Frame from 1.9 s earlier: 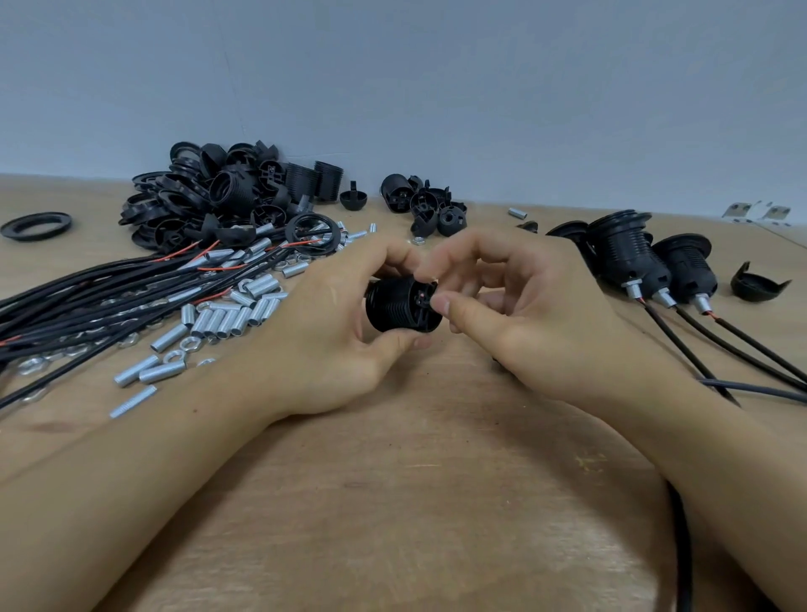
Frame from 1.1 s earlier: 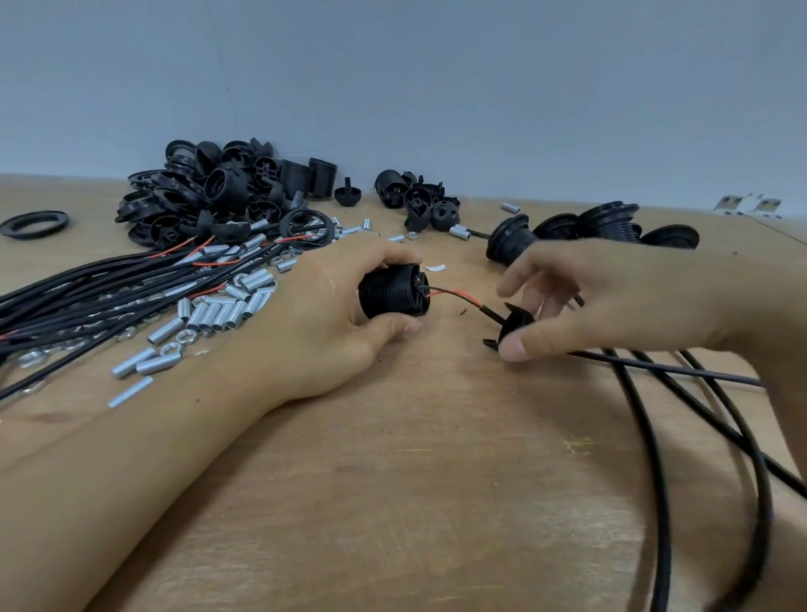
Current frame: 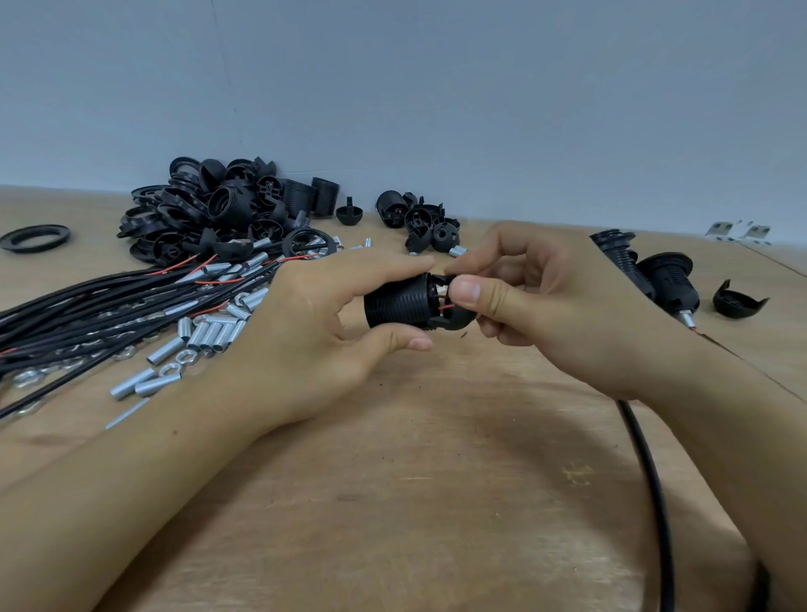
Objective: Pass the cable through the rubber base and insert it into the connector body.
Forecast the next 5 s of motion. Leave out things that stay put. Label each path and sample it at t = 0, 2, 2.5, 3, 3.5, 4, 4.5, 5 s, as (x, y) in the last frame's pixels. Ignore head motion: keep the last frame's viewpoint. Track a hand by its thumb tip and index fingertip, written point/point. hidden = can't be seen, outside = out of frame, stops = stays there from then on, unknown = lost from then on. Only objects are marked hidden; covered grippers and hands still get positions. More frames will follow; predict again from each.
black threaded socket body: (402, 304) (396, 343) (379, 340) (370, 344) (370, 344) (410, 280) (410, 288) (410, 298)
black base cap with metal stem: (456, 312) (427, 345) (417, 344) (411, 348) (411, 349) (448, 293) (454, 293) (451, 311)
black plastic shade ring: (309, 245) (309, 245) (309, 245) (317, 260) (304, 241) (389, 256) (375, 277) (380, 287)
right hand: (449, 287)/(452, 285) (408, 360)/(397, 370) (393, 359)/(402, 368) (384, 364)/(394, 369) (388, 361)/(392, 365) (414, 312)/(424, 283) (422, 311)/(422, 289) (422, 337)/(427, 300)

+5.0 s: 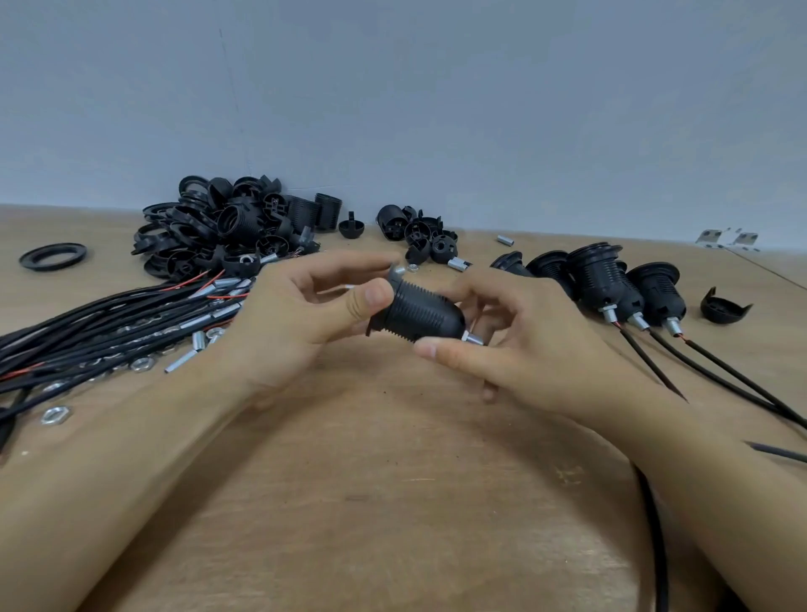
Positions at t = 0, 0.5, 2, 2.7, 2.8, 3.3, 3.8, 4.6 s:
black threaded socket body: (411, 312) (409, 308) (427, 288) (418, 307) (424, 309) (421, 293) (449, 271) (417, 301)
black base cap with metal stem: (449, 323) (446, 314) (462, 296) (458, 314) (463, 315) (458, 309) (480, 290) (456, 304)
black two-wire cable: (775, 452) (781, 458) hidden hidden hidden (589, 416) (592, 402) (591, 421)
black plastic shade ring: (383, 302) (379, 301) (376, 310) (384, 304) (393, 303) (394, 286) (391, 291) (387, 300)
left hand: (397, 282)/(399, 263) (398, 302)/(388, 243) (403, 319)/(392, 296) (381, 292)/(398, 264) (399, 313)/(399, 263) (369, 266)/(388, 253) (415, 338)/(425, 283) (393, 284)/(404, 259)
right hand: (422, 348)/(427, 314) (429, 322)/(422, 327) (437, 304)/(438, 290) (432, 342)/(439, 298) (436, 336)/(431, 298) (444, 289)/(444, 326) (465, 265)/(472, 308) (433, 322)/(426, 284)

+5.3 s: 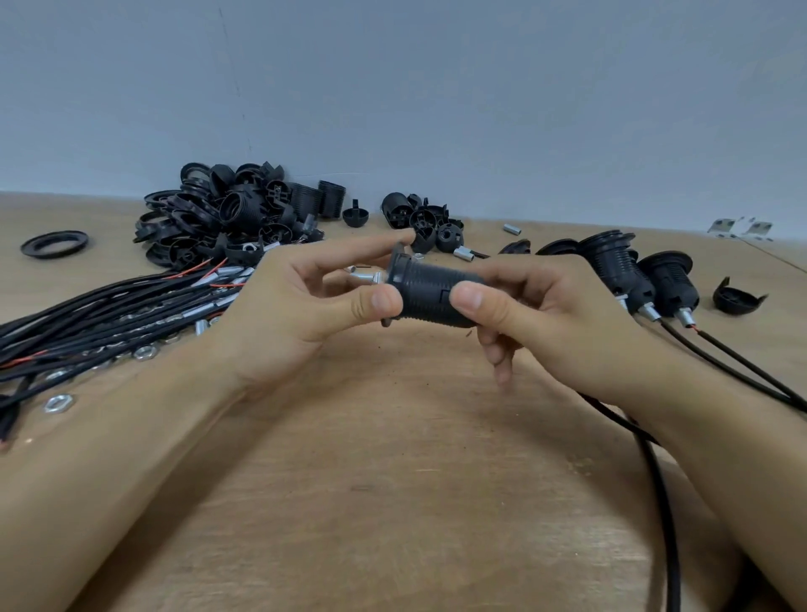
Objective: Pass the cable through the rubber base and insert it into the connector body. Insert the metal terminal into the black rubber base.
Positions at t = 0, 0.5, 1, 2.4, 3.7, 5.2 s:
black threaded socket body: (430, 291) (429, 283) (444, 277) (545, 234) stops
black base cap with metal stem: (469, 298) (467, 297) (478, 292) (562, 254) stops
black two-wire cable: (618, 420) (606, 420) (610, 412) (736, 393) stops
black plastic shade ring: (396, 284) (404, 275) (419, 268) (536, 220) stops
threaded metal tube: hidden hidden hidden hidden (424, 283) (437, 273)
metal hex nut: hidden hidden hidden hidden (403, 281) (430, 273)
left hand: (405, 304)/(411, 238) (329, 188)/(361, 221) (321, 205)/(377, 239) (360, 305)/(376, 282) (397, 280)/(395, 262) (356, 316)/(393, 219)
right hand: (460, 286)/(449, 309) (458, 264)/(451, 316) (471, 257)/(454, 302) (451, 296)/(442, 281) (426, 295)/(424, 282) (447, 258)/(442, 282)

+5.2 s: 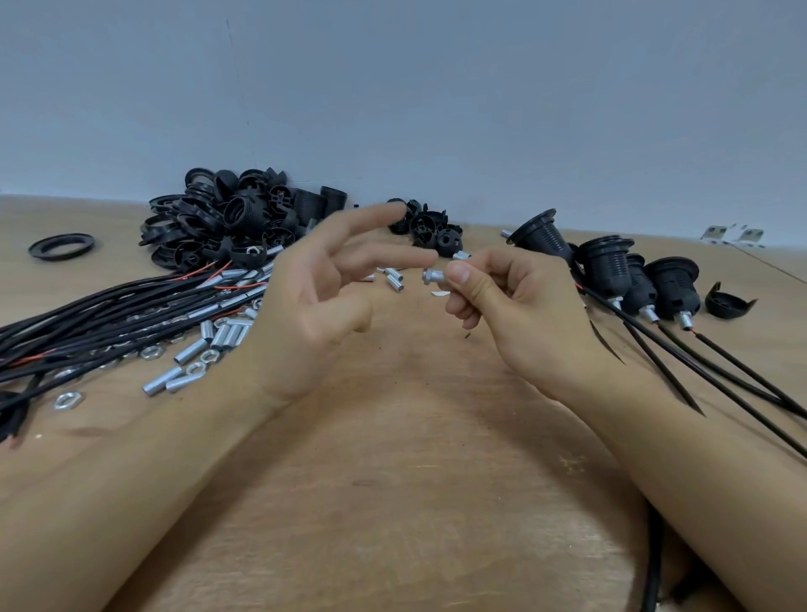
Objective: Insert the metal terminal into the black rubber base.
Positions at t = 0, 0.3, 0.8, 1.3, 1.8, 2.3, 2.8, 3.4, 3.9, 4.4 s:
threaded metal tube: (436, 275) (440, 275) (436, 282) (437, 288) (439, 291) (433, 299) (441, 268) (436, 286) (437, 290) (451, 291)
metal hex nut: (430, 275) (438, 275) (440, 282) (442, 290) (445, 291) (437, 300) (442, 267) (436, 286) (438, 290) (448, 291)
black pronged base cap: hidden hidden hidden hidden hidden (259, 259) (413, 286) (410, 288) (414, 284) (424, 284)
left hand: (359, 317)/(394, 223) (381, 313)/(397, 219) (382, 316)/(396, 217) (257, 257)/(252, 237) (237, 258)/(236, 231) (239, 262)/(268, 241) (423, 314)/(417, 298) (419, 312)/(394, 307) (424, 311)/(408, 307) (435, 305)/(415, 304)
right hand: (446, 261)/(441, 284) (449, 261)/(446, 287) (447, 264)/(444, 294) (444, 278)/(445, 293) (447, 281)/(448, 295) (439, 292)/(440, 303) (449, 273)/(448, 260) (445, 290)/(441, 280) (446, 277)/(447, 301) (461, 249)/(461, 326)

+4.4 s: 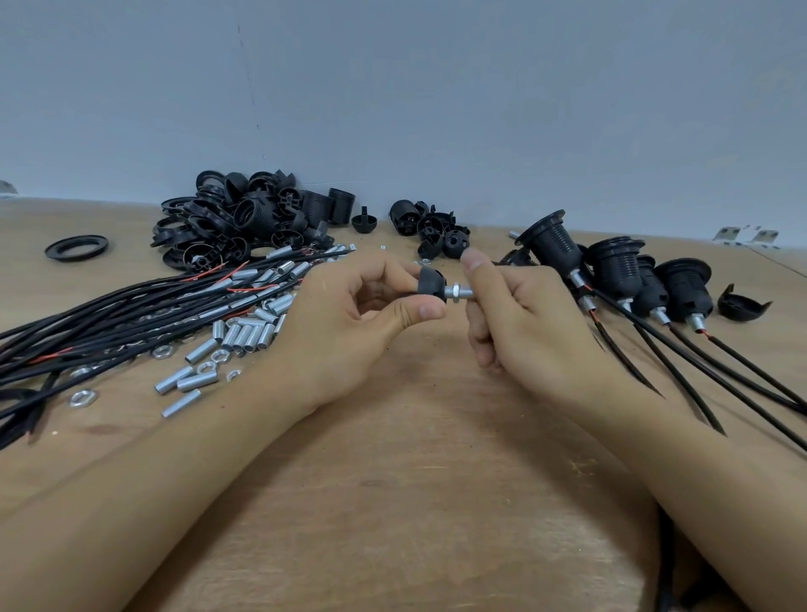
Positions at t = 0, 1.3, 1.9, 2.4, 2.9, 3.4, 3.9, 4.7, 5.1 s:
left hand: (443, 306)/(422, 305) (437, 300)/(412, 304) (432, 297)/(410, 299) (439, 309)/(416, 310) (340, 250)/(331, 240) (271, 266)/(265, 275) (273, 288)/(269, 286) (283, 283)/(284, 293) (287, 253)/(291, 257)
right hand: (468, 251)/(469, 327) (472, 245)/(478, 329) (452, 259)/(460, 314) (465, 251)/(475, 325) (458, 276)/(466, 328) (458, 281)/(464, 329) (455, 285)/(463, 333) stops

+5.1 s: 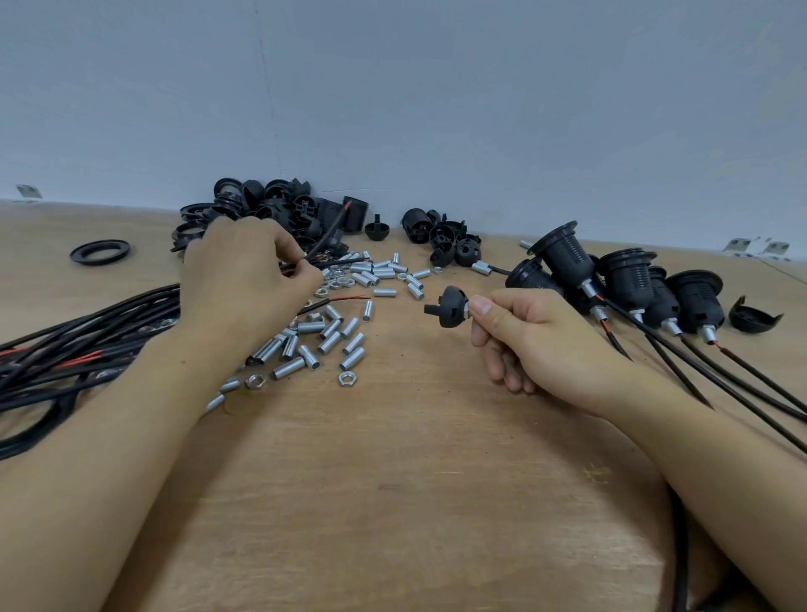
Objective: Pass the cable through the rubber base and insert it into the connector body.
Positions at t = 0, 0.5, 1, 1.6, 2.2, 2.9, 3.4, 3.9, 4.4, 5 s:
threaded metal tube: (472, 308) (483, 290) (485, 289) (489, 288) (474, 304) (503, 284) hidden hidden hidden hidden
metal hex nut: (468, 308) (481, 289) (481, 289) (482, 288) (469, 302) (495, 284) hidden hidden hidden hidden
black pronged base cap: (450, 307) (464, 285) (487, 261) (464, 290) (450, 300) (476, 283) (544, 217) hidden hidden (502, 344)
black two-wire cable: (320, 244) (406, 235) (431, 250) (427, 283) (416, 296) (438, 284) (455, 244) (460, 339) (466, 320) (492, 287)
black threaded socket body: hidden hidden hidden hidden hidden hidden hidden hidden (338, 200) (374, 154)
left hand: (306, 260)/(310, 265) (342, 235)/(376, 213) (349, 247)/(408, 226) (376, 274)/(414, 265) (408, 292)/(417, 247) (412, 277)/(412, 276) (377, 232)/(388, 251) (436, 317)/(452, 296) (349, 194)/(343, 197) (396, 173)/(371, 135)
right hand: (467, 296)/(475, 342) (483, 285)/(480, 323) (506, 268)/(485, 299) (486, 283)/(473, 287) (470, 305)/(450, 292) (500, 284)/(478, 262) (527, 243)/(518, 238) (422, 338)/(423, 337) (445, 316)/(446, 315) (462, 282)/(466, 285)

